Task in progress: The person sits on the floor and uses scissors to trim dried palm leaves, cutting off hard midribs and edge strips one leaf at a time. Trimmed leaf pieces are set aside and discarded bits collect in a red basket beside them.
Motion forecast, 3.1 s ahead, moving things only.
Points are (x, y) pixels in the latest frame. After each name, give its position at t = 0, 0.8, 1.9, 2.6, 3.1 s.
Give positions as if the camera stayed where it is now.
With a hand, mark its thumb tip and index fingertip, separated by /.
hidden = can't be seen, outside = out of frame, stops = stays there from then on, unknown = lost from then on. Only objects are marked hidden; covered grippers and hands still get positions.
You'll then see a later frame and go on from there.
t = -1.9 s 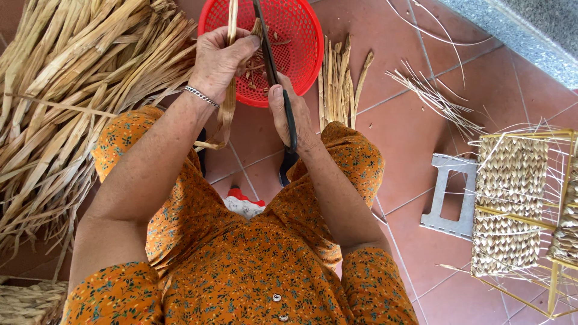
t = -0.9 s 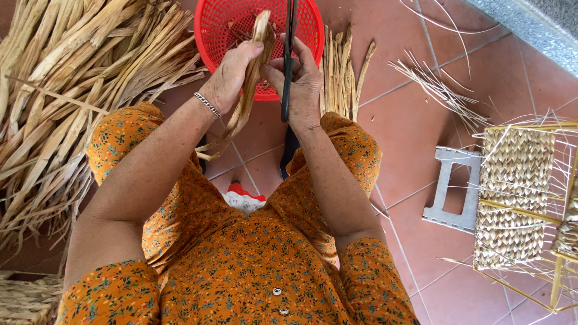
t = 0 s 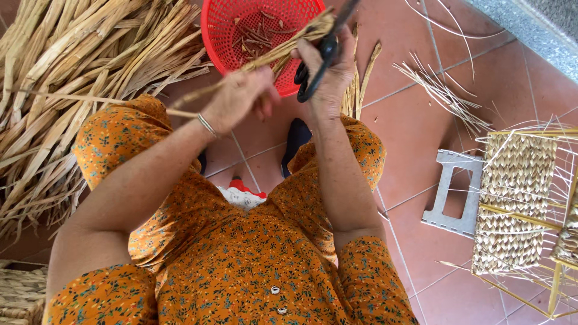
large black scissors: (331, 43) (291, 126) (287, 78) (311, 63) (317, 60)
pair of dried leaf strips: (237, 77) (184, 70) (184, 114) (187, 112) (184, 108)
left hand: (271, 74)/(276, 99) outside (228, 41)/(222, 41) (230, 36)/(228, 39) (229, 49)/(232, 47)
right hand: (303, 43)/(324, 24) (289, 148)/(283, 121) (286, 107)/(293, 82) (314, 73)/(299, 72) (320, 67)/(305, 71)

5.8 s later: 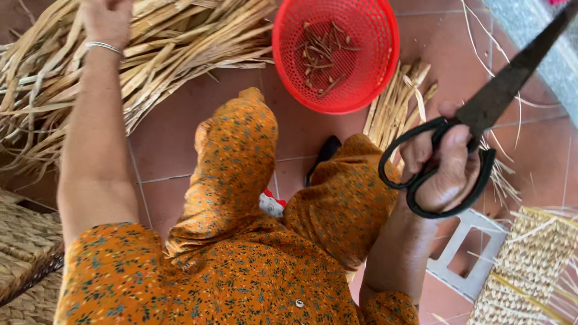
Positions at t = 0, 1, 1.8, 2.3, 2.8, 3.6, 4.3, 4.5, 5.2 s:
large black scissors: (474, 119) (413, 67) (402, 83) (375, 83) (365, 91) (367, 83) (362, 87) stops
pair of dried leaf strips: hidden (269, 10) (364, 89) (306, 79) (311, 67) (298, 99) (303, 92) (310, 93) (314, 75)
right hand: (462, 134)/(441, 116) (379, 70)/(396, 53) (349, 106)/(375, 85) (369, 96)/(371, 71) (359, 106)/(374, 69) (362, 96)/(356, 87) (357, 97)/(360, 75) (368, 96)/(365, 70) (360, 99)/(364, 69)

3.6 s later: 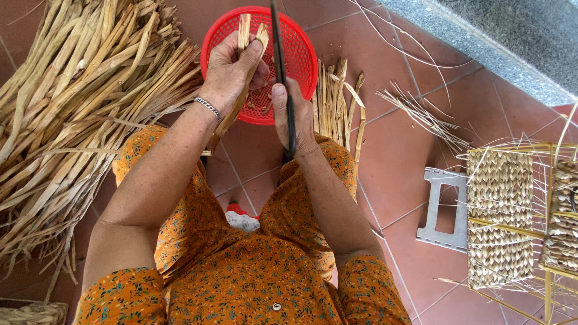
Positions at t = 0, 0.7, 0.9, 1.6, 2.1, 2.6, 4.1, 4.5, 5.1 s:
large black scissors: (281, 77) (278, 81) (275, 79) (274, 80) (272, 81) (275, 81) (400, 103) (414, 138) (342, 92)
pair of dried leaf strips: (233, 108) (235, 101) (238, 98) (233, 81) (234, 87) (241, 94) (257, 63) (263, 78) (203, 99)
left hand: (258, 45)/(261, 47) (257, 45)/(254, 25) (259, 50)/(256, 36) (251, 41)/(249, 31) (249, 37)/(249, 35) (255, 42)/(256, 39) (204, 11)/(219, 17) outside (241, 22)/(249, 11)
right hand: (278, 86)/(276, 83) (273, 88)/(275, 73) (280, 84)/(277, 68) (275, 88)/(277, 68) (276, 87)/(270, 75) (274, 86)/(272, 86) (368, 112)/(384, 97) (388, 143)/(402, 132) (331, 106)/(343, 83)

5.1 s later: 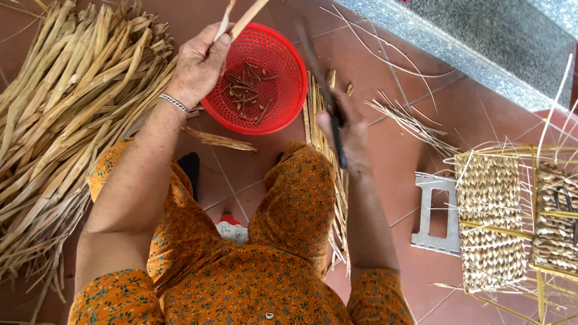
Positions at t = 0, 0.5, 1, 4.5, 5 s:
large black scissors: (329, 101) (276, 84) (309, 75) hidden (351, 227)
pair of dried leaf strips: (192, 110) (186, 125) (180, 123) hidden hidden
left hand: (229, 37)/(236, 27) (241, 61)/(243, 49) (220, 43)/(225, 45) unknown
right hand: (319, 115)/(330, 93) (265, 97)/(277, 89) (314, 83)/(301, 82) (338, 253)/(344, 244) (343, 233)/(347, 222)

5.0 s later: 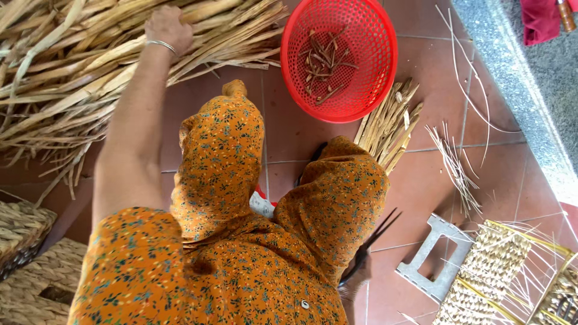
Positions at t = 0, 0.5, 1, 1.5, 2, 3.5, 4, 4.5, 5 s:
large black scissors: (363, 251) (475, 220) (423, 118) (372, 116) (371, 121) (372, 115) (374, 125) (370, 116) (363, 118)
pair of dried leaf strips: hidden hidden (366, 116) (343, 131) (301, 122) (291, 129) (278, 128) (284, 141) (289, 131)
right hand: (353, 253)/(360, 245) (438, 209)/(440, 209) (399, 116)/(420, 101) (338, 132)/(370, 108) (378, 139)/(370, 113) (379, 129)/(353, 119) (386, 140)/(362, 116) (371, 129)/(364, 113) (369, 133)/(367, 111)

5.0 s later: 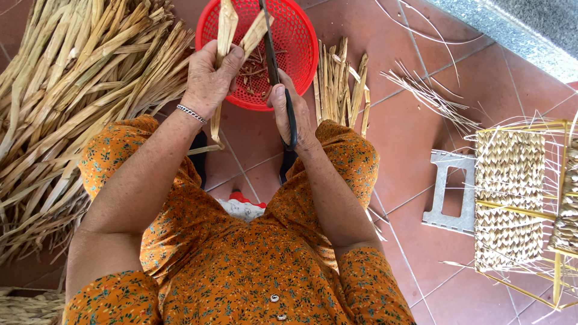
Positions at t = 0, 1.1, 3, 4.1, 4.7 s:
large black scissors: (274, 75) (293, 66) (316, 118) (295, 87) (294, 87)
pair of dried leaf strips: (216, 117) (235, 124) (165, 132) (170, 122) (164, 124)
left hand: (240, 50)/(240, 56) (260, 77)/(268, 59) unknown
right hand: (280, 84)/(280, 68) (266, 81)/(285, 59) (310, 125)/(317, 112) (299, 100)/(288, 100) (304, 104)/(292, 88)

